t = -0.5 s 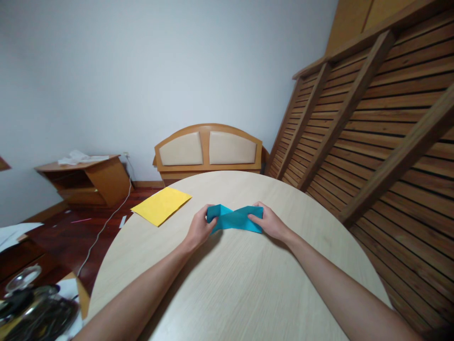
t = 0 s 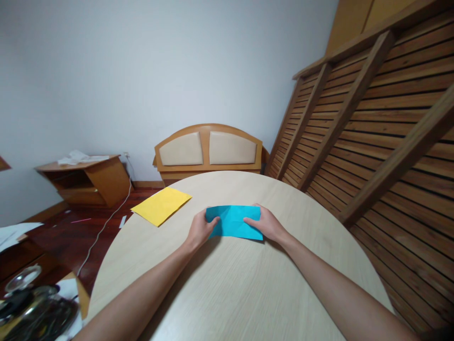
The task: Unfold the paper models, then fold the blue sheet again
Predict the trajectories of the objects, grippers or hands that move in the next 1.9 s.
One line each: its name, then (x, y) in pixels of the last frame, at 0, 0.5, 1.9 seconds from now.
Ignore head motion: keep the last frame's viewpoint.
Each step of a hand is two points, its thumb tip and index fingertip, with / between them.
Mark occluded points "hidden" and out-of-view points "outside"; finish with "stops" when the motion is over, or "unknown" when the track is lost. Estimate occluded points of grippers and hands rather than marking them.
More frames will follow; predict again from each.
left hand: (219, 217)/(219, 213) (228, 221)/(234, 215) (229, 241)/(236, 222)

